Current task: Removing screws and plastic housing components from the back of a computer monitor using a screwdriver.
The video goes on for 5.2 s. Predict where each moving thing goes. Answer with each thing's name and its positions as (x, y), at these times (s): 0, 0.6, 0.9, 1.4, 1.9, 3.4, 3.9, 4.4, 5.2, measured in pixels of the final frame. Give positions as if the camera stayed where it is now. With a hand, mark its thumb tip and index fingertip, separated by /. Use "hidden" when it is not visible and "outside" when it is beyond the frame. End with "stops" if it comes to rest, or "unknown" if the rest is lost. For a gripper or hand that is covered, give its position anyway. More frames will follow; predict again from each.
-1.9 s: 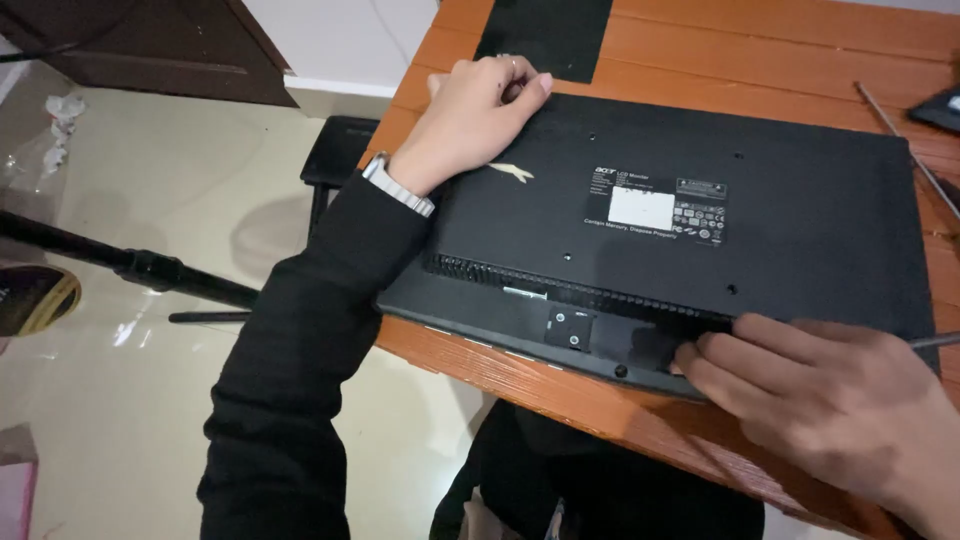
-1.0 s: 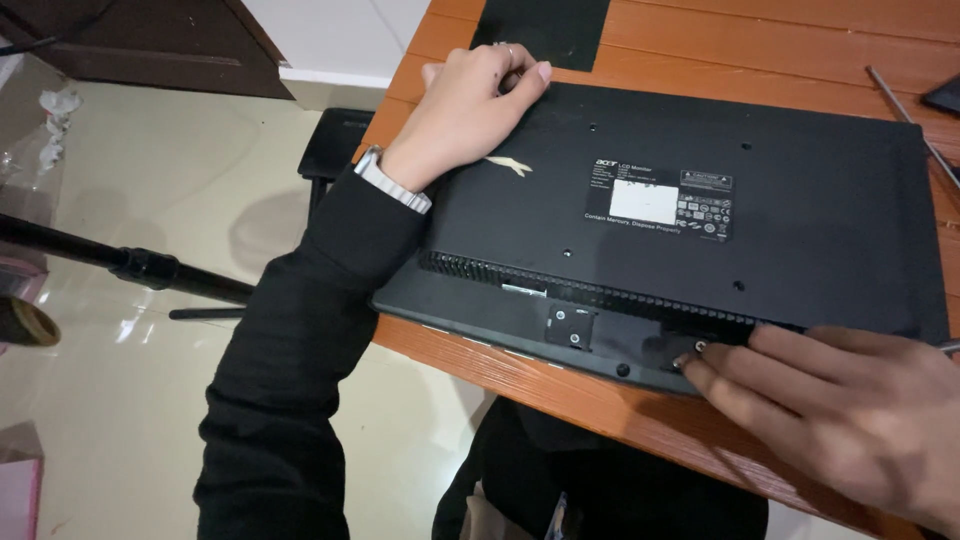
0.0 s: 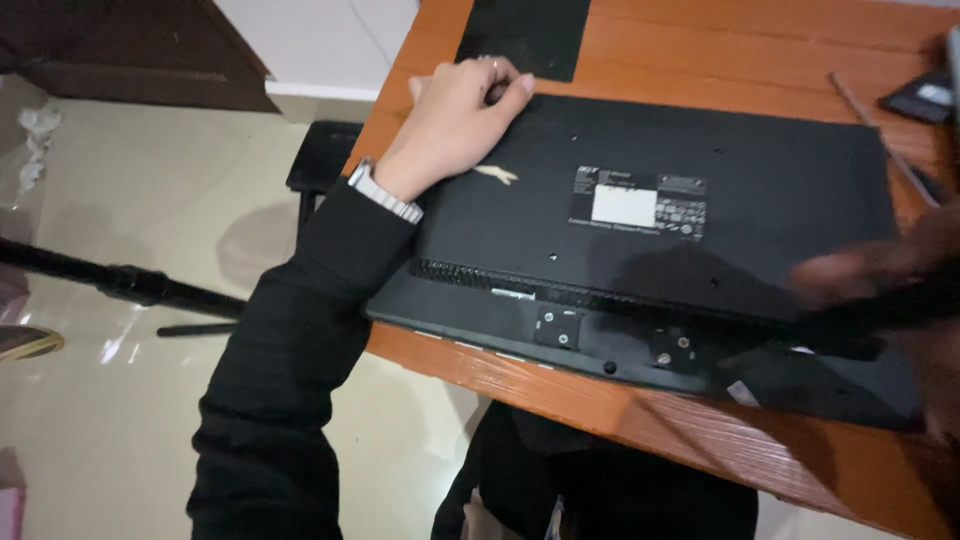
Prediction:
black-handled screwdriver: (855, 318) (758, 253) (740, 272) (736, 277) (734, 291) (733, 319) (725, 312) (740, 299) (733, 317)
left hand: (529, 79)/(518, 113) (531, 81)/(535, 92) (531, 81)/(534, 96) stops
right hand: (799, 305)/(774, 281) (774, 244)/(731, 196) (749, 269)/(729, 220) (749, 278)/(725, 225) (738, 330)/(761, 207) (799, 349)/(766, 282) (755, 339)/(756, 287) (804, 294)/(781, 248) (801, 336)/(776, 275)

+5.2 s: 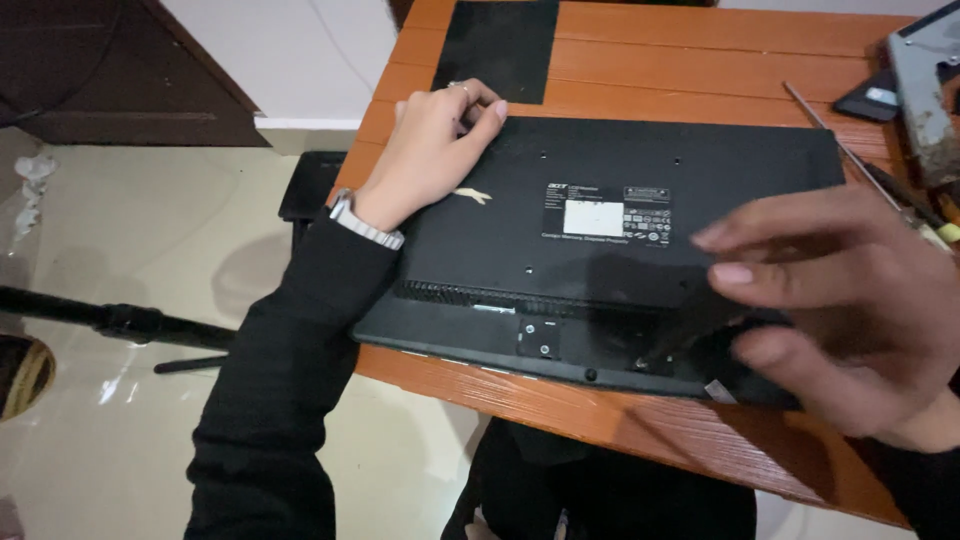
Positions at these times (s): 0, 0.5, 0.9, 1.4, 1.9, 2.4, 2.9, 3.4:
black-handled screwdriver: (694, 315) (684, 339) (690, 329) (702, 310) (689, 308) (704, 316) (704, 320) (711, 323)
left hand: (502, 103)/(500, 122) (502, 103)/(501, 122) (500, 98)/(504, 106) (671, 377)/(684, 287) (679, 384)/(674, 334) (692, 371)/(672, 313) (688, 366)/(653, 310) (696, 372)/(674, 318)
right hand: (759, 329)/(730, 272) (732, 370)/(707, 350) (717, 370)/(721, 326) (717, 351)/(735, 291) (743, 317)/(699, 295) (721, 344)/(723, 292) (770, 310)/(723, 311) (745, 356)/(743, 320)

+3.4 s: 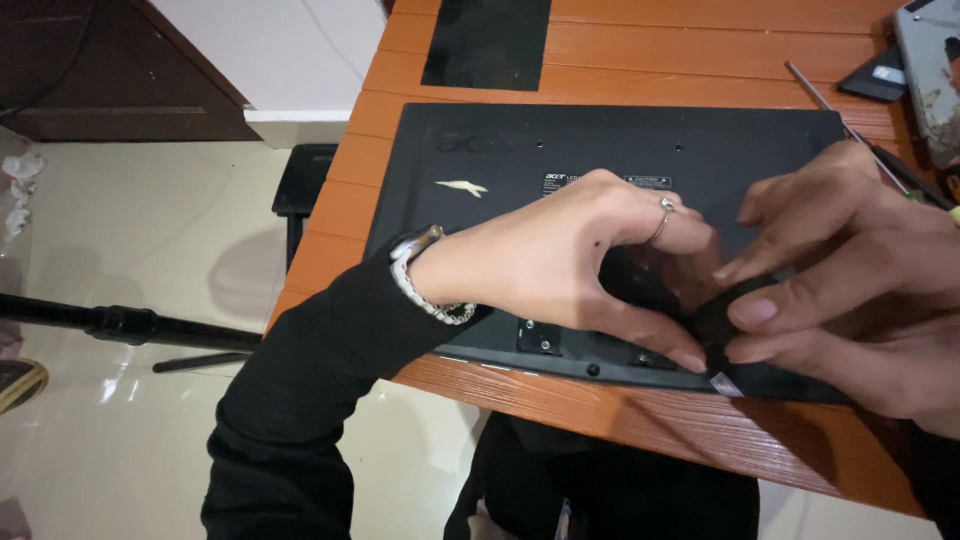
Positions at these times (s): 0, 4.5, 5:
black-handled screwdriver: (715, 320) (717, 305) (697, 300)
left hand: (700, 373)/(677, 316) (705, 361)/(710, 330) (686, 359)/(682, 327)

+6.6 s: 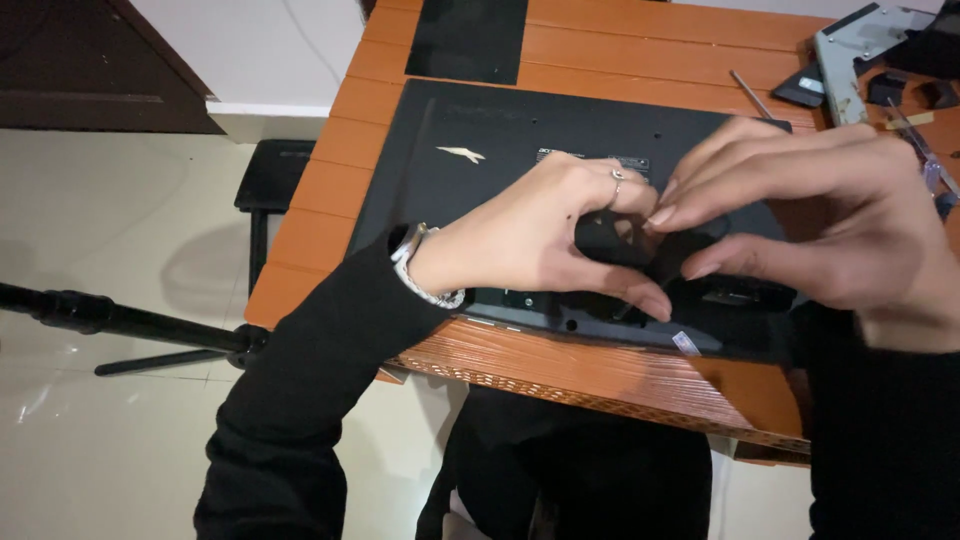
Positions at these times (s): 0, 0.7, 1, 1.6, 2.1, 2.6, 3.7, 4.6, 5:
left hand: (664, 319)/(608, 246) (666, 295)/(662, 264) (665, 295)/(659, 269) (664, 310)/(670, 258) (668, 299)/(667, 263) (667, 286)/(689, 257) (667, 306)/(683, 265) (658, 336)/(673, 260) (665, 308)/(662, 260)
right hand: (687, 279)/(663, 224) (731, 230)/(691, 152) (714, 235)/(690, 200) (706, 255)/(713, 199) (684, 258)/(719, 201) (738, 237)/(682, 173) (700, 284)/(715, 220) (694, 288)/(698, 235) (669, 280)/(684, 209)

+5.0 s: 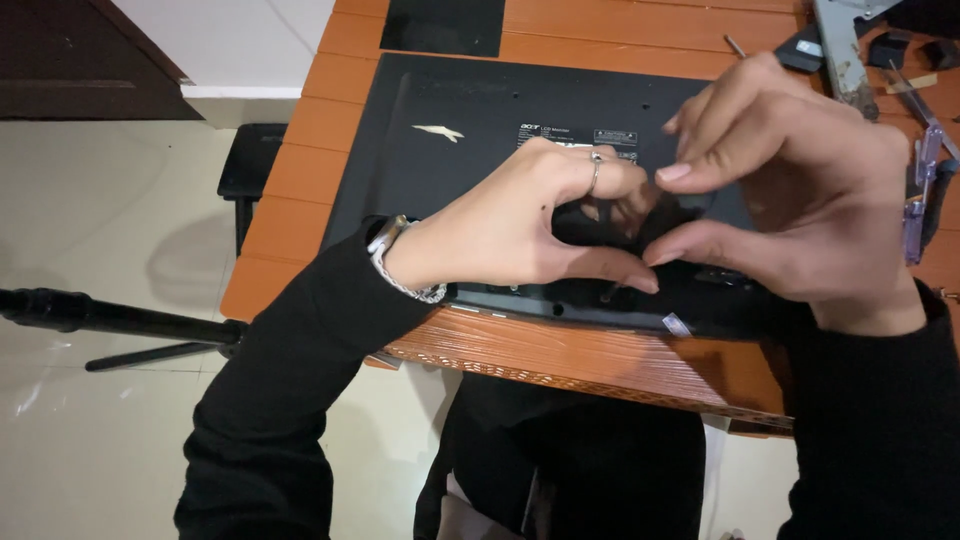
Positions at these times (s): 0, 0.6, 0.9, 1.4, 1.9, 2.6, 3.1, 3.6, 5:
black Acer monitor: (567, 193) (567, 193) (567, 193) (567, 193) (567, 193) (567, 193) (567, 193) (567, 193) (591, 179)
black-handled screwdriver: (660, 225) (661, 238) (667, 235) (654, 238) (657, 244) (658, 243) (666, 243) (647, 222) outside
small metal screw: (605, 299) (605, 299) (606, 300) (604, 301) (603, 300) (604, 298) (605, 298) hidden (624, 267)
left hand: (652, 293)/(649, 242) (641, 306)/(667, 242) (654, 299)/(655, 242) (638, 267)/(653, 249) (649, 306)/(597, 241) (653, 290)/(622, 255) (653, 291)/(632, 257) (647, 270)/(634, 231) (623, 266)/(666, 123)
right hand: (656, 263)/(672, 186) (680, 259)/(680, 200) (666, 272)/(697, 193) (694, 220)/(658, 183) (687, 251)/(662, 228) (681, 243)/(676, 215) (679, 245)/(668, 205) (674, 211)/(650, 171) outside

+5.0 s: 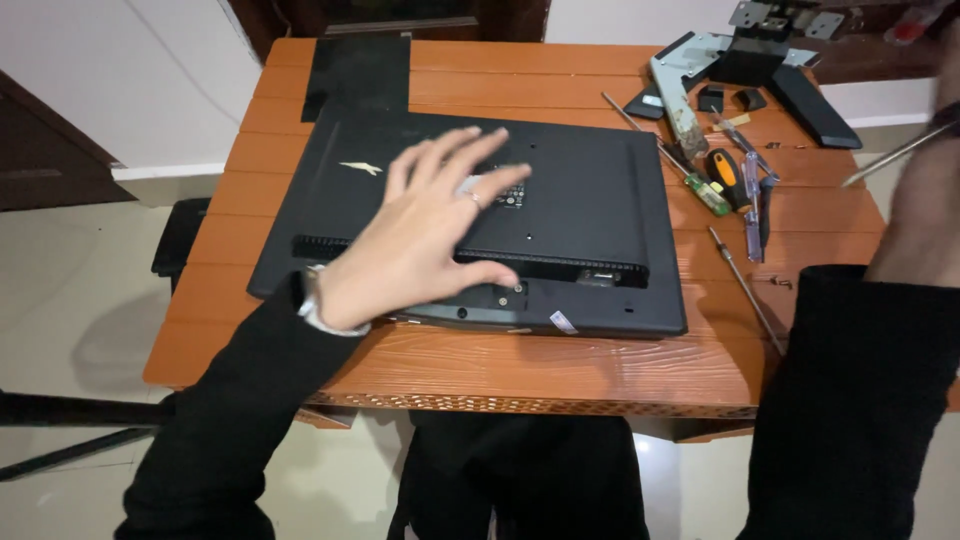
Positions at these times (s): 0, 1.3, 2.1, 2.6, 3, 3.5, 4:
black Acer monitor: (483, 218) (469, 211) (472, 198) (479, 198) (474, 197) (456, 204) (456, 204)
black-handled screwdriver: (927, 135) (670, 193) (673, 180) (676, 171) (788, 131) (959, 109) (841, 143)
left hand: (516, 287)/(526, 168) (309, 80)/(332, 97) (293, 96)/(302, 96) (283, 92)/(287, 96) (271, 85)/(275, 94) (255, 84)/(266, 87) (261, 94)/(274, 87)
right hand: outside (600, 191)/(702, 151) (606, 177)/(679, 156) (611, 171)/(731, 122) (723, 119)/(757, 118) (919, 98)/(918, 108) (829, 146)/(828, 128)

